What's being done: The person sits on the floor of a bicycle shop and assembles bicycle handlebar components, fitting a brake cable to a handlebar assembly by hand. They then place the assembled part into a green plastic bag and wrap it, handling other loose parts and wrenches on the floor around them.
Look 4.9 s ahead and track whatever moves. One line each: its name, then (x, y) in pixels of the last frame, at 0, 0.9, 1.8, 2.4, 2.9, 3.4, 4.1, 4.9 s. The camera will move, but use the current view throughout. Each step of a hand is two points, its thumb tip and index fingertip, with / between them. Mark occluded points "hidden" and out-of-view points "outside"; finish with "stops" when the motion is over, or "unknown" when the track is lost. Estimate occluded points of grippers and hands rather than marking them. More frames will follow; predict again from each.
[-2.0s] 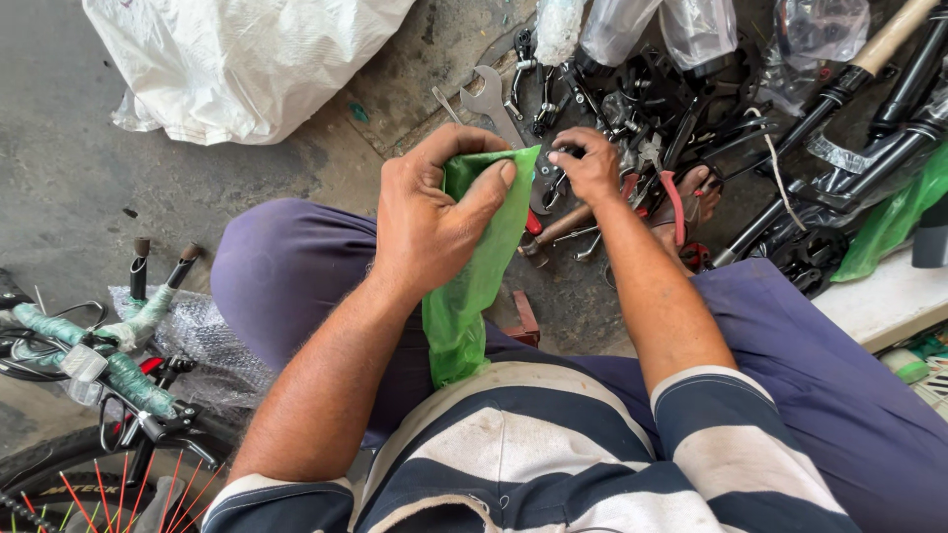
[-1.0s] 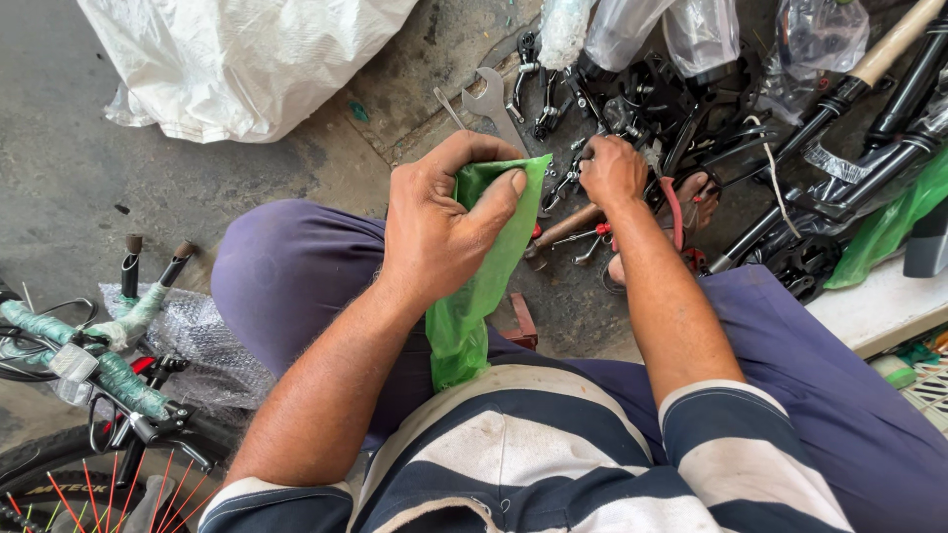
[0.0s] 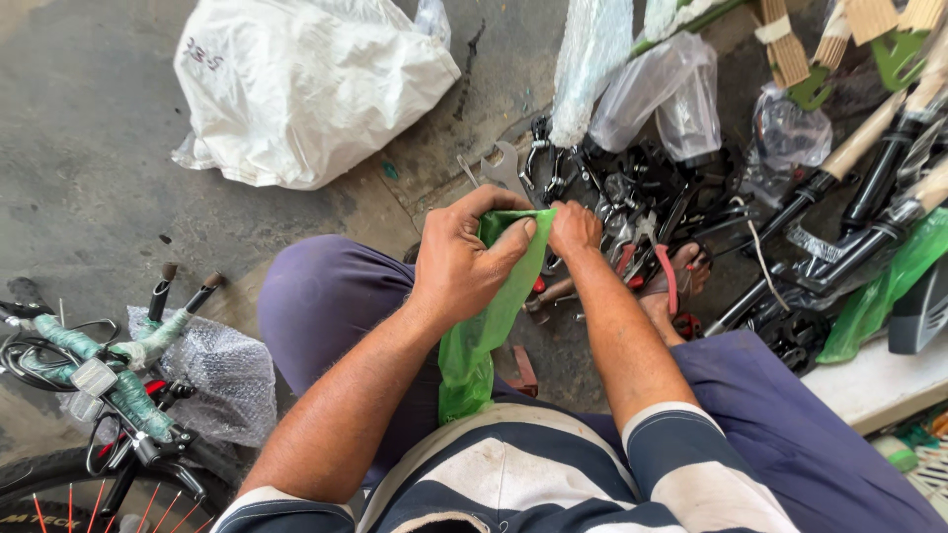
green plastic-wrapped bicycle part: (487, 311) (491, 319) (500, 329) (507, 327) (500, 325) (500, 320) (500, 330) (491, 324)
silver bolt: hidden (559, 223) (577, 234) (577, 242) (580, 237) (567, 226) (564, 221) (527, 237)
left hand: (528, 226)/(522, 210) (531, 229)/(532, 198) (556, 235)/(554, 222) (568, 226)/(564, 210) (550, 237)/(542, 200) (542, 233)/(554, 202) (538, 245)/(553, 213) (531, 263)/(523, 238)
right hand: (542, 205)/(551, 207) (568, 232)/(574, 219) (589, 248)/(590, 227) (576, 259)/(590, 232) (581, 252)/(590, 236) (569, 241)/(573, 225) (563, 227)/(574, 224) (552, 228)/(550, 225)

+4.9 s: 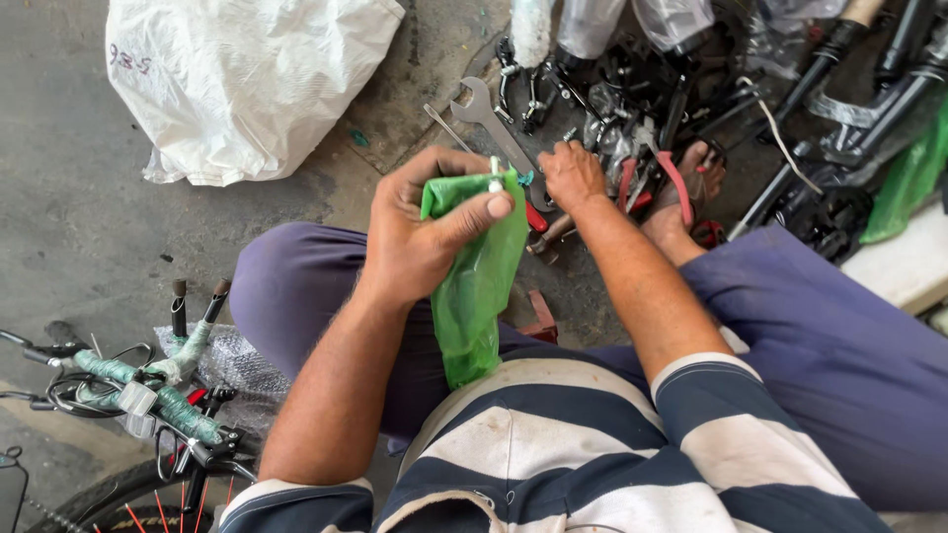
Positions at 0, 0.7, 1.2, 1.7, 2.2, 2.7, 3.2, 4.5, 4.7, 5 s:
green plastic-wrapped bicycle part: (476, 277) (481, 274) (481, 274) (487, 286) (478, 322) (468, 347) (467, 347) (469, 341) stops
silver bolt: (495, 176) (504, 189) (505, 193) (516, 194) (509, 221) (494, 258) (496, 261) (496, 246) (498, 235) (496, 238)
left hand: (504, 203)/(492, 179) (505, 216)/(497, 200) (508, 222)/(494, 204) (515, 222)/(496, 195) (504, 254)/(507, 213) (488, 292)/(465, 201) (489, 296)/(466, 202) (494, 278)/(485, 235) (494, 268)/(487, 225) (493, 269)/(484, 231)
right hand: (544, 160)/(542, 158) (539, 166)/(540, 166) (553, 163)/(548, 161) (527, 126)/(525, 115) (542, 208)/(543, 202) (513, 256)/(500, 238) (506, 230)/(499, 218) (548, 199)/(533, 177) (559, 201)/(528, 181) (532, 205)/(513, 188)

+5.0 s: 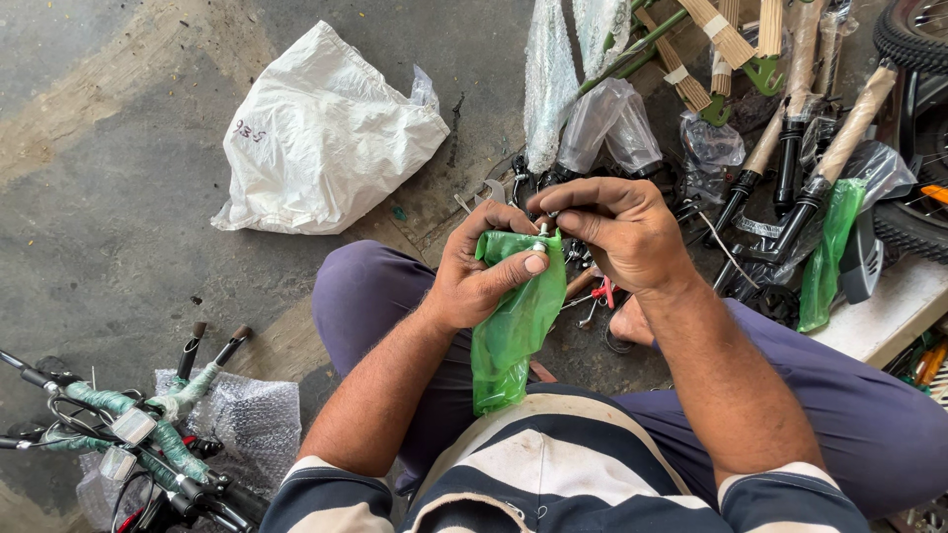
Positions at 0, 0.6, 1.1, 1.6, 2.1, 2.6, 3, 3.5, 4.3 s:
green plastic-wrapped bicycle part: (514, 320) (515, 319) (516, 319) (517, 314) (524, 296) (521, 279) stops
silver bolt: (541, 240) (542, 245) (543, 245) (532, 245) (538, 233) (532, 218) (533, 216) (538, 213) (558, 206)
small silver nut: (545, 221) (547, 232) (547, 233) (533, 230) (540, 219) (531, 207) (531, 205) (536, 202) (556, 196)
left hand: (538, 262)/(530, 237) (537, 262)/(519, 243) (538, 261)/(514, 241) (532, 260)/(497, 235) (540, 246)/(503, 226) (539, 229)/(507, 218) (541, 227)/(508, 218) (546, 222)/(512, 215) (531, 227)/(508, 189)
right hand: (565, 222)/(554, 206) (562, 231)/(557, 218) (549, 203)/(542, 234) (532, 211)/(533, 240) (548, 194)/(544, 234) (554, 240)/(552, 235) (541, 234)/(540, 224) (553, 236)/(554, 225) (567, 191)/(571, 189)

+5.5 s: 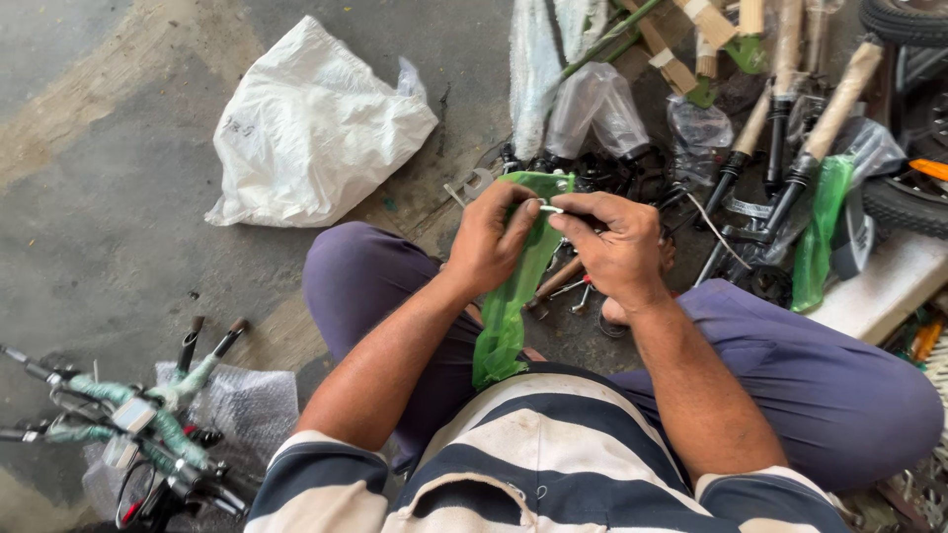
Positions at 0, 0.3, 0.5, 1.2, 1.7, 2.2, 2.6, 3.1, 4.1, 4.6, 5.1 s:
green plastic-wrapped bicycle part: (514, 284) (523, 280) (521, 282) (523, 275) (520, 283) (523, 283) (519, 283) (506, 287) (491, 292) stops
silver bolt: (561, 182) (568, 178) hidden hidden hidden hidden (575, 193) (506, 215) (484, 216) stops
small silver nut: (558, 173) (565, 169) (565, 170) (570, 175) (567, 177) (564, 179) (571, 186) (546, 196) (492, 219) stops
silver bolt: (551, 209) (556, 211) (559, 207) (548, 196) (547, 192) (542, 193) (548, 201) (516, 194) (520, 204) stops
left hand: (535, 205)/(533, 201) (545, 206)/(543, 197) (549, 207)/(546, 197) (541, 199)/(532, 163) (546, 214)/(543, 170) (537, 222)/(537, 164) (540, 218)/(522, 183) (498, 203)/(525, 215) (496, 215)/(515, 239) stops
right hand: (555, 218)/(559, 199) (559, 222)/(561, 203) (563, 223)/(567, 188) (555, 210)/(557, 197) (552, 201)/(553, 191) (542, 198)/(573, 171) (563, 202)/(579, 180) (559, 233)/(548, 203) (555, 202)/(569, 171) (532, 206)/(547, 178) (561, 200)/(578, 171)

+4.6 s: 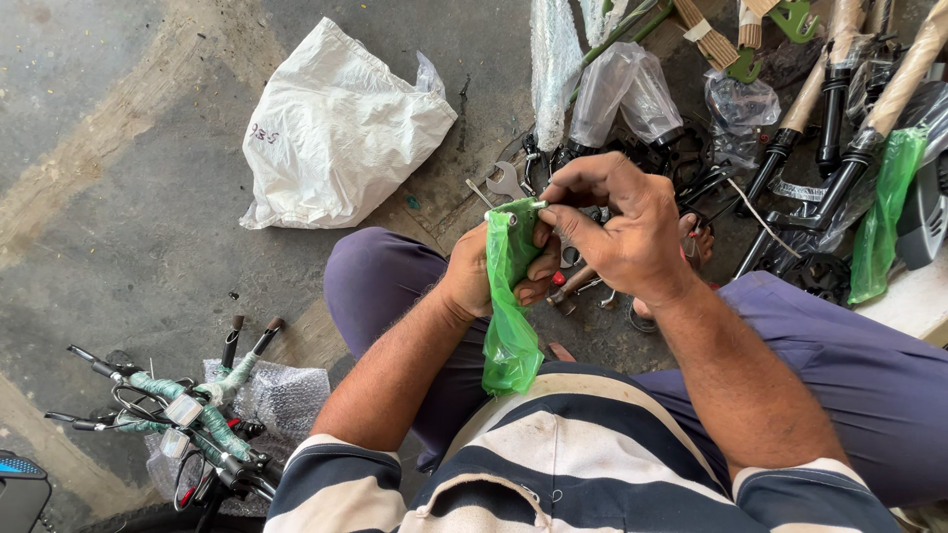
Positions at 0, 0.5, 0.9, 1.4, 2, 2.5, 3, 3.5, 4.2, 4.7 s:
left hand: (512, 213)/(535, 240) (511, 211)/(534, 239) (508, 208)/(538, 238) (512, 207)/(549, 234) (515, 209)/(540, 239) (516, 210)/(544, 238) (513, 205)/(550, 229) (519, 206)/(547, 216) (517, 204)/(553, 226) (519, 208)/(551, 227)
right hand: (546, 209)/(560, 180) (576, 202)/(593, 171) (553, 206)/(574, 174) (548, 206)/(581, 186) (549, 205)/(583, 176) (556, 203)/(591, 185) (560, 202)/(567, 181) (549, 197)/(559, 191) (566, 203)/(570, 198) (555, 202)/(554, 194)

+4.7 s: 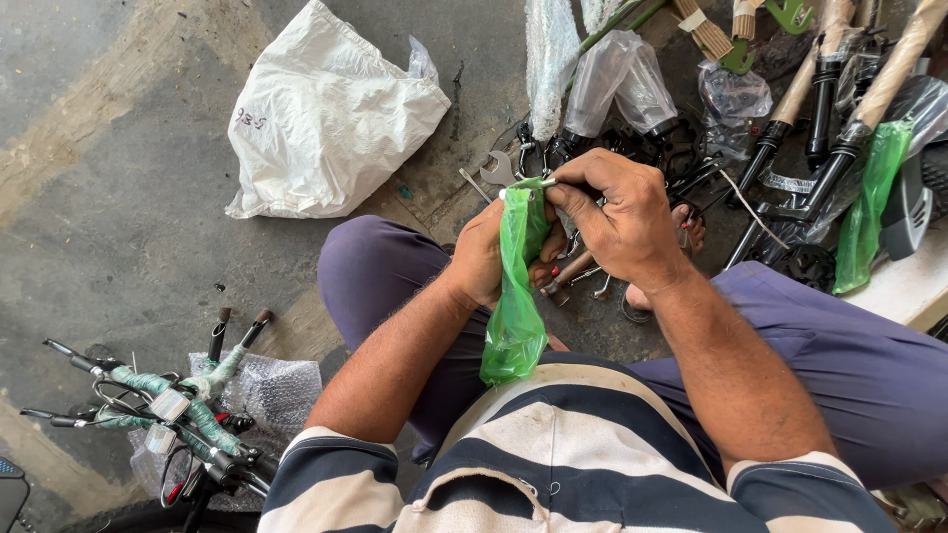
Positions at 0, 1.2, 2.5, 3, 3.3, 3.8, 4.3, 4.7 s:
green plastic-wrapped bicycle part: (515, 281) (507, 245) (514, 275) (519, 281) stops
silver bolt: (505, 194) (490, 218) (510, 197) (518, 188) stops
silver bolt: (547, 182) (525, 193) (540, 180) (550, 175) (547, 176) (547, 176) (540, 176) hidden
left hand: (519, 196)/(550, 216) (496, 194)/(525, 225) (511, 189)/(548, 203) (520, 186)/(554, 193) stops
right hand: (556, 190)/(555, 182) (562, 223)/(561, 221) (561, 175)/(553, 165) (566, 187)/(560, 169) (562, 185)/(558, 169) (562, 181)/(556, 166) (542, 172)/(550, 163) (539, 171)/(561, 166)

